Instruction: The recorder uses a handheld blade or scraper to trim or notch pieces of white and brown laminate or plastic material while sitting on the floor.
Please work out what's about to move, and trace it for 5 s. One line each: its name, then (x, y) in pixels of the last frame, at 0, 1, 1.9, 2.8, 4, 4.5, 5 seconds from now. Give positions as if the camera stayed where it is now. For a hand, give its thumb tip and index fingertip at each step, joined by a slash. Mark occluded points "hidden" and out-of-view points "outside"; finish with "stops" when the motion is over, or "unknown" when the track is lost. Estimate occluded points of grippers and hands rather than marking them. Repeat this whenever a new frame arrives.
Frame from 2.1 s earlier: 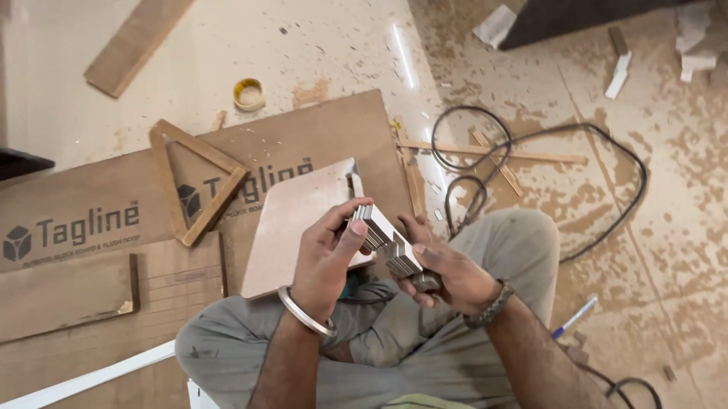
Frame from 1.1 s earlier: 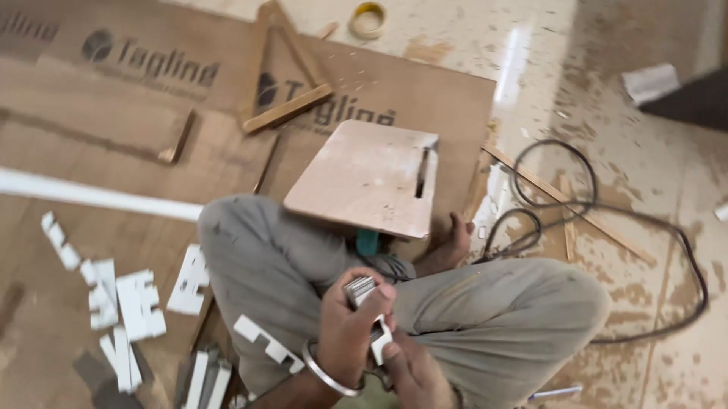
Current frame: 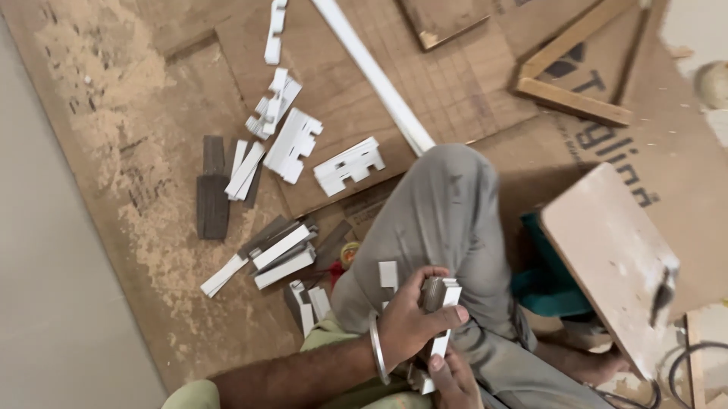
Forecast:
stack of notched laminate pieces: (438, 329) (354, 111) (365, 110) (355, 105) stops
single notched white laminate piece: (389, 284) (389, 284) (389, 284) (407, 281) stops
long white laminate strips: (362, 59) (362, 59) (362, 59) (362, 59) (362, 59) (362, 59) outside
left hand: (461, 311)/(451, 278) (347, 123)/(350, 106) (364, 136)/(359, 99) (417, 279)/(403, 236) (414, 277)/(404, 241) (391, 210)/(397, 197) (411, 132)/(442, 118)
right hand: (436, 350)/(421, 328) (368, 279)/(361, 266) (374, 276)/(368, 262) (399, 317)/(417, 281) (404, 303)/(420, 282) (404, 293)/(419, 283) (405, 292)/(421, 279)

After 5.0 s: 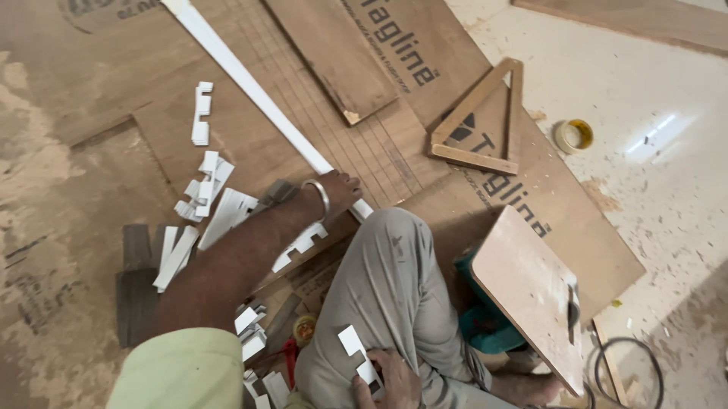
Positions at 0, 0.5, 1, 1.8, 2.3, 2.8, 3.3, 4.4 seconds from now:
single notched white laminate piece: (362, 360) (354, 367) (360, 365) (370, 365) (378, 360) (377, 358) (377, 358) (371, 366)
long white laminate strips: (262, 100) (260, 94) (258, 95) (254, 97) (257, 101) (296, 149) stops
scrap of masking tape: hidden (372, 203) hidden hidden hidden (366, 175) (365, 176) (86, 360)
left hand: (334, 209)/(359, 191) (342, 182)/(351, 169) (343, 190)/(353, 178) (378, 230)/(382, 213) (383, 219)/(382, 206) (361, 184)/(359, 181) (365, 190)/(360, 190) (167, 341)/(151, 335)

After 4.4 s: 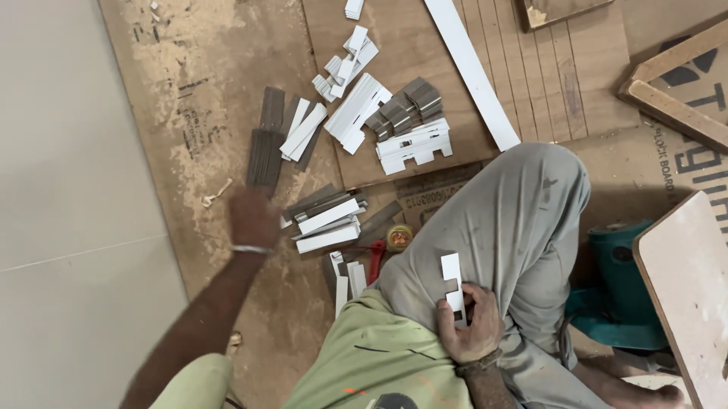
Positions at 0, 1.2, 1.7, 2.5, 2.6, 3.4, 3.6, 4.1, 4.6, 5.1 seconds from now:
single notched white laminate piece: (455, 290) (453, 282) (451, 283) (450, 280) (451, 279) (484, 336) (506, 333) (501, 330) (466, 314) (470, 311)
stack of white laminate strips: (328, 236) (343, 231) (345, 231) (348, 236) (349, 240) (443, 342) (456, 347) (442, 347) (318, 201) (307, 202)
left hand: (279, 204)/(268, 195) (335, 244)/(334, 232) (343, 247)/(339, 231) (340, 242)/(341, 226) (342, 240)/(340, 222) (452, 354)/(461, 321) (464, 359)/(485, 326) (458, 363)/(450, 347) (331, 213)/(318, 197) (344, 222)/(335, 195)
right hand: (443, 301)/(464, 286) (442, 294)/(463, 279) (441, 295)/(462, 280) (441, 292)/(461, 278) (441, 292)/(461, 278) (475, 335)/(476, 324) (494, 342)/(500, 333) (495, 345)/(498, 341) (458, 322)/(468, 317) (458, 315)/(466, 318)

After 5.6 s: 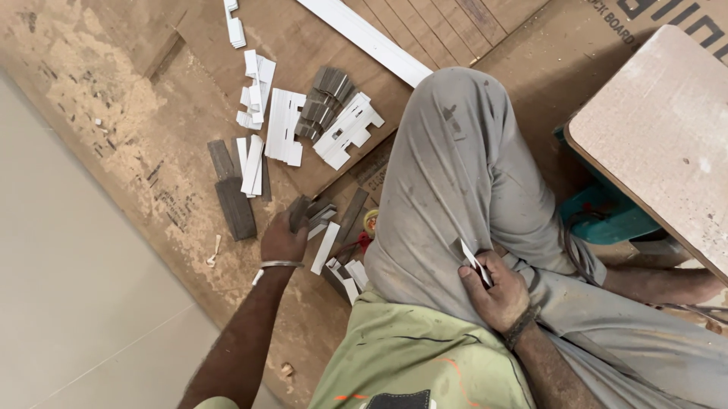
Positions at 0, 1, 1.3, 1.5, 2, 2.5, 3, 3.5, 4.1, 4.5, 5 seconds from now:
single notched white laminate piece: (474, 261) (476, 257) (475, 257) (478, 257) (450, 280) (446, 304) (441, 281) hidden hidden hidden (464, 267)
stack of white laminate strips: (298, 214) (288, 218) (291, 218) (298, 226) (387, 261) (378, 259) (384, 250) (388, 247) (387, 247) (390, 246) (384, 240)
stack of brown and white laminate strips: (320, 216) (319, 219) (321, 221) (317, 226) (442, 284) (436, 303) (439, 301) (435, 297) (438, 295) (440, 297) (456, 290)
left hand: (307, 221)/(295, 215) (320, 238)/(305, 219) (319, 238)/(309, 227) (322, 242)/(309, 236) (422, 273)/(415, 268) (403, 262)/(396, 269) (413, 256)/(410, 247) (416, 255)/(408, 251) (419, 255)/(406, 251) (418, 257)/(404, 248) (405, 252)/(402, 236)
right hand: (464, 270)/(473, 267) (466, 268)/(478, 264) (466, 267)/(477, 264) (470, 266)/(477, 267) (426, 305)/(450, 263) (425, 315)/(424, 287) (430, 310)/(420, 287) (432, 306)/(420, 287) (435, 302)/(421, 285) (429, 305)/(422, 285) (443, 295)/(431, 277)

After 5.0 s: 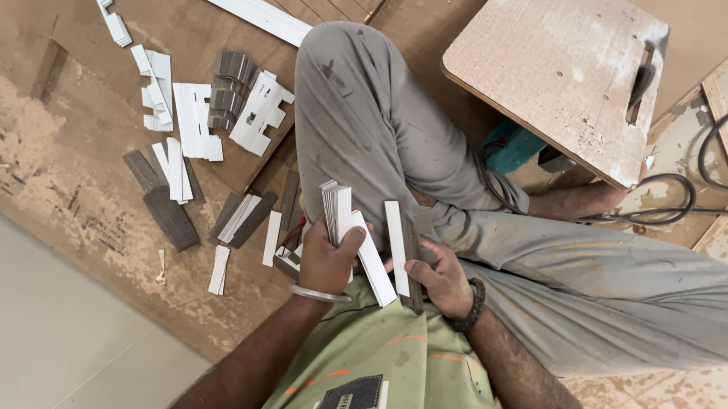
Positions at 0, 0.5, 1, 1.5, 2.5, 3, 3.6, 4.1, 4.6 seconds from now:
single notched white laminate piece: (423, 233) (438, 224) (419, 228) (422, 231) (424, 232) (430, 229) hidden hidden hidden
stack of white laminate strips: (338, 222) (347, 217) (356, 216) (349, 221) (335, 222) (329, 224) (336, 223) (339, 240) (340, 235)
stack of brown and white laminate strips: (403, 254) (408, 245) (394, 251) (392, 252) (388, 257) (392, 259) (385, 266) (388, 273) (384, 267)
left hand: (360, 229)/(357, 214) (371, 228)/(368, 203) (384, 227)/(368, 209) (380, 230)/(367, 215) (365, 232)/(358, 216) (360, 239)/(355, 219) (363, 244)/(361, 226) (366, 256)/(367, 234) (372, 249)/(366, 225)
right hand: (407, 264)/(394, 250) (413, 259)/(396, 259) (396, 268)/(384, 271) (395, 268)/(389, 259) (396, 270)/(392, 255) (403, 267)/(394, 257) (391, 270)/(388, 257) (389, 275)/(389, 250) (393, 271)/(378, 256)

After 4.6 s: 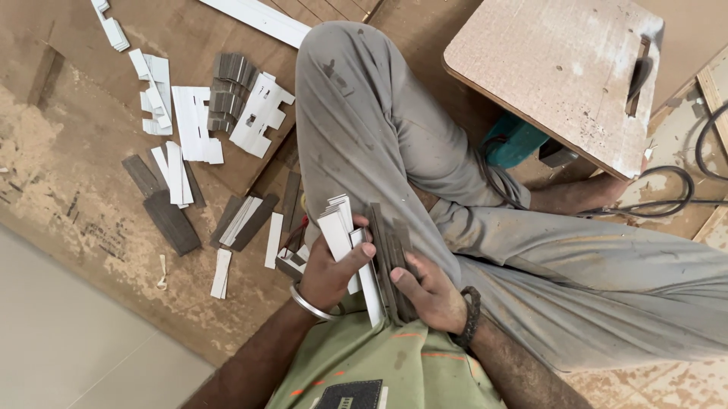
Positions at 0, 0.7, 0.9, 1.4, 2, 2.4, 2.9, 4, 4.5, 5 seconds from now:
stack of white laminate strips: (339, 235) (335, 228) (342, 237) (344, 235) (351, 223) (350, 219) (364, 219) (378, 209) (384, 208) (388, 215)
stack of brown and white laminate strips: (383, 267) (380, 270) (381, 273) (379, 269) (384, 255) (385, 251) (396, 251) (417, 235) (418, 231) (413, 243)
left hand: (371, 249)/(365, 225) (362, 235)/(355, 210) (365, 243)/(364, 220) (371, 239)/(362, 219) (379, 221)/(371, 202) (377, 216)/(369, 196) (393, 223)/(385, 201) (403, 197)/(389, 179) (409, 198)/(396, 178) (416, 216)/(405, 193)
right hand: (393, 271)/(378, 255) (382, 293)/(381, 252) (378, 294)/(375, 261) (384, 302)/(382, 286) (394, 288)/(381, 277) (417, 249)/(408, 239) (405, 261)/(407, 242) (458, 258)/(431, 241) (443, 246)/(432, 240) (407, 270)/(401, 259)

